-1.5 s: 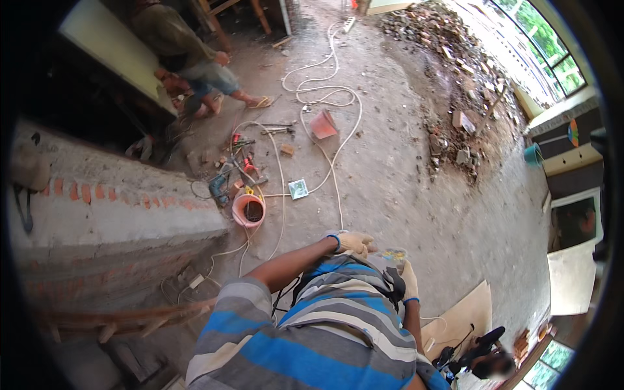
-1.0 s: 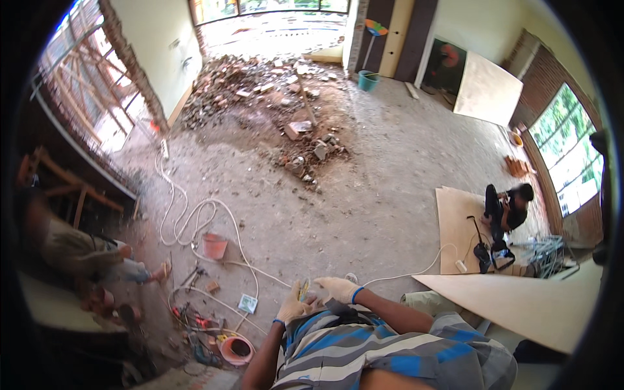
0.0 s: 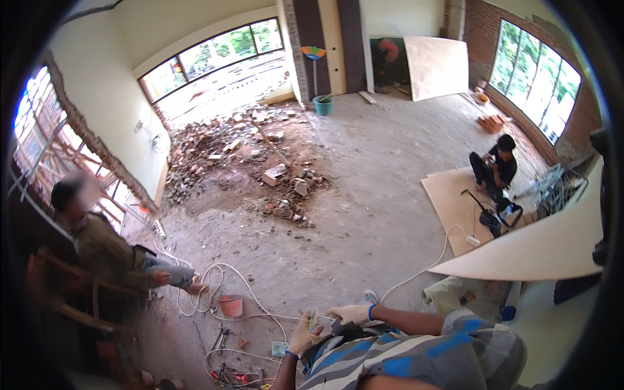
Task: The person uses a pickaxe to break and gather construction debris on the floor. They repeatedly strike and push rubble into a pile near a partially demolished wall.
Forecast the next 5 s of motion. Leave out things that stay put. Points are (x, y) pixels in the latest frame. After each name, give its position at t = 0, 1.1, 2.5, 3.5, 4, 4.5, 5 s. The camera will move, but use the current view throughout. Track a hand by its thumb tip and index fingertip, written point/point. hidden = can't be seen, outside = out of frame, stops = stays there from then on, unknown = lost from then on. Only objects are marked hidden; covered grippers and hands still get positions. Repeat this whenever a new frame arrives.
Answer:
small plastic cup with yellow printed lid: (313, 320) (328, 319) (336, 311) (322, 354) (331, 385) outside hidden
left hand: (323, 329)/(310, 312) (341, 329)/(315, 316) (353, 312)/(317, 324) (327, 349)/(321, 359) (333, 382)/(332, 386) outside (322, 381)/(322, 379)
right hand: (338, 327)/(327, 314) (352, 325)/(339, 312) (356, 305)/(344, 309) (364, 258)/(365, 256) (351, 268)/(351, 266) (359, 266)/(359, 265) (354, 282)/(355, 279)

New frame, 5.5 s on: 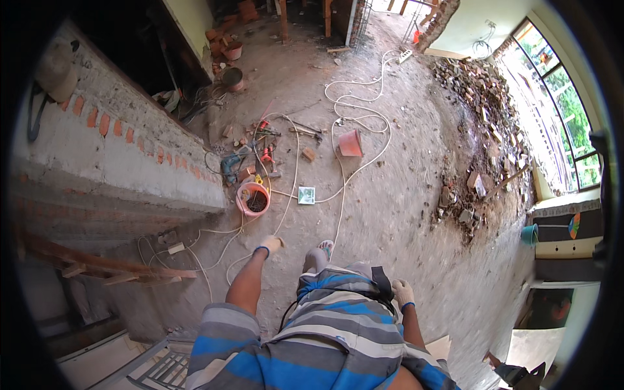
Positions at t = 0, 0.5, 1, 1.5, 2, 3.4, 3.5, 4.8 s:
left hand: (277, 244)/(280, 246) (305, 246)/(303, 248) (295, 219)/(296, 225) (306, 239)/(303, 239) (332, 224)/(329, 225) (375, 207)/(368, 207) (379, 204)/(372, 204) (433, 135)/(427, 140)
right hand: (395, 281)/(395, 279) (379, 293)/(377, 295) (379, 290)/(378, 292) (381, 282)/(379, 284) (401, 274)/(398, 276) (416, 280)/(411, 283) (419, 278)/(414, 281) (471, 199)/(467, 204)

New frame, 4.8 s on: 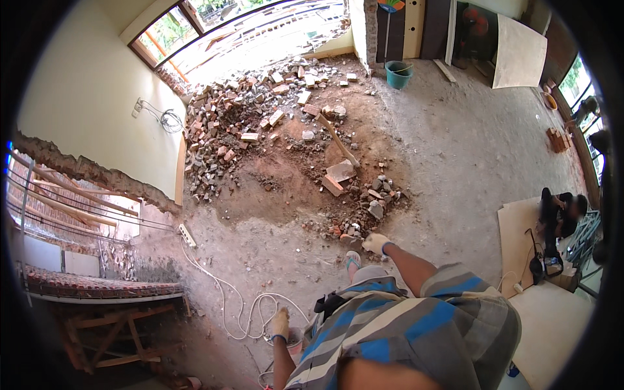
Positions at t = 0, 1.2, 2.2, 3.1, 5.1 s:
wooden-handled hoe: (340, 145) (340, 145) (334, 145) (316, 106) (292, 73)
left hand: (285, 308)/(290, 314) (211, 194)/(215, 197) (207, 183)/(209, 187) (208, 119)/(211, 122) (220, 89)/(220, 93)
right hand: (363, 247)/(368, 247) (323, 162)/(323, 166) (342, 139)/(341, 147) (329, 100)/(328, 105) (284, 77)/(286, 81)

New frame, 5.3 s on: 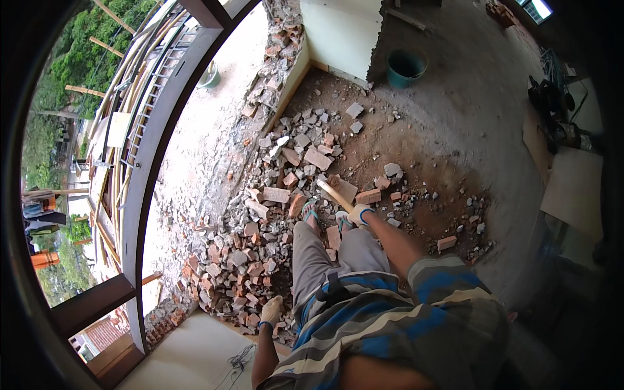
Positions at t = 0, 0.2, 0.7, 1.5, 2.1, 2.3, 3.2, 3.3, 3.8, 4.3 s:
wooden-handled hoe: (337, 198) (337, 199) (336, 202) (327, 155) (296, 125) (303, 129) (386, 194) (396, 202) (355, 148) (288, 121)
broken brick and concrete rubble: (278, 190) (278, 190) (278, 190) (278, 190) (303, 171) (304, 171) (338, 194) (340, 196) (317, 189) (317, 189)
left hand: (277, 295)/(281, 296) (268, 257)/(270, 259) (323, 234)/(324, 234) (335, 174)/(328, 178) (301, 132)/(288, 131) (308, 139)/(296, 141) (399, 204)/(397, 210) (413, 214)/(410, 220) (363, 157)/(357, 162) (289, 131)/(279, 127)
right hand: (348, 221)/(354, 222) (350, 227)/(356, 228) (346, 239)/(352, 242) (313, 221)/(324, 215) (285, 153)/(283, 159) (298, 167)/(298, 174) (408, 251)/(409, 251) (415, 264)/(420, 257) (343, 207)/(348, 206) (268, 150)/(264, 151)

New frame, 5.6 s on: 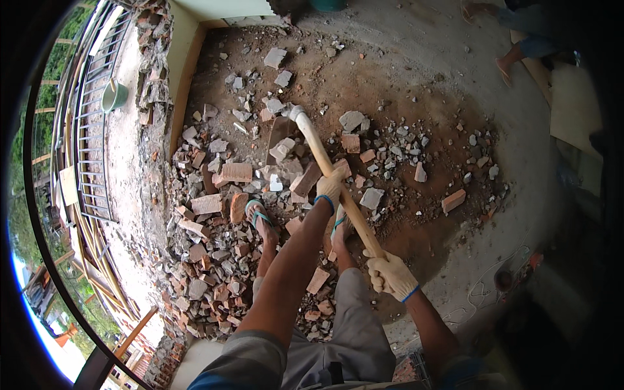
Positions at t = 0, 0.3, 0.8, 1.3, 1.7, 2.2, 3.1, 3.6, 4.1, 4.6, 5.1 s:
wooden-handled hoe: (330, 173) (369, 182) (237, 119) (179, 135) (194, 155) (264, 177) (356, 186) (188, 132) (183, 180) (238, 186) (371, 211)
broken brick and concrete rubble: (288, 171) (289, 173) (276, 174) (276, 174) (270, 173) (282, 163) (285, 178) (285, 178) (270, 180) (275, 176) (291, 180)
left hand: (343, 167)/(343, 176) (395, 193)/(395, 203) (256, 124)/(254, 132) (189, 141)/(177, 143) (206, 161)/(196, 164) (275, 169)/(270, 177) (372, 188)/(374, 198) (202, 141)/(193, 148) (195, 190)/(186, 193) (255, 189)/(249, 197) (389, 205)/(388, 216)
right hand: (371, 261)/(366, 255) (407, 288)/(418, 269) (247, 218)/(260, 210) (163, 193)/(165, 202) (189, 222)/(189, 232) (278, 229)/(278, 238) (385, 302)/(395, 292) (181, 194)/(183, 198) (178, 240)/(181, 250) (261, 243)/(262, 254) (401, 315)/(406, 307)

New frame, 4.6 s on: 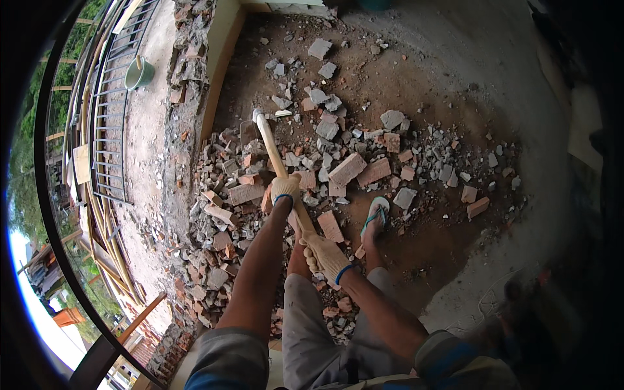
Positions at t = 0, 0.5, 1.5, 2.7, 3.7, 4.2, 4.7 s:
wooden-handled hoe: (281, 174) (413, 209) (223, 117) (362, 185) (235, 113) (216, 165) (273, 177)
broken brick and concrete rubble: (312, 168) (329, 173) (300, 161) (328, 174) (305, 159) (304, 164) (322, 165)
left hand: (296, 179)/(287, 186) (429, 205)/(426, 216) (235, 128)/(227, 135) (372, 177)/(371, 187) (250, 118)/(240, 127) (227, 173)/(221, 181) (282, 175)/(275, 186)
right hand: (307, 234)/(306, 246) (433, 313)/(437, 306) (212, 166)/(211, 177) (405, 275)/(397, 275) (227, 193)/(232, 195) (205, 232)/(210, 238) (284, 237)/(284, 244)

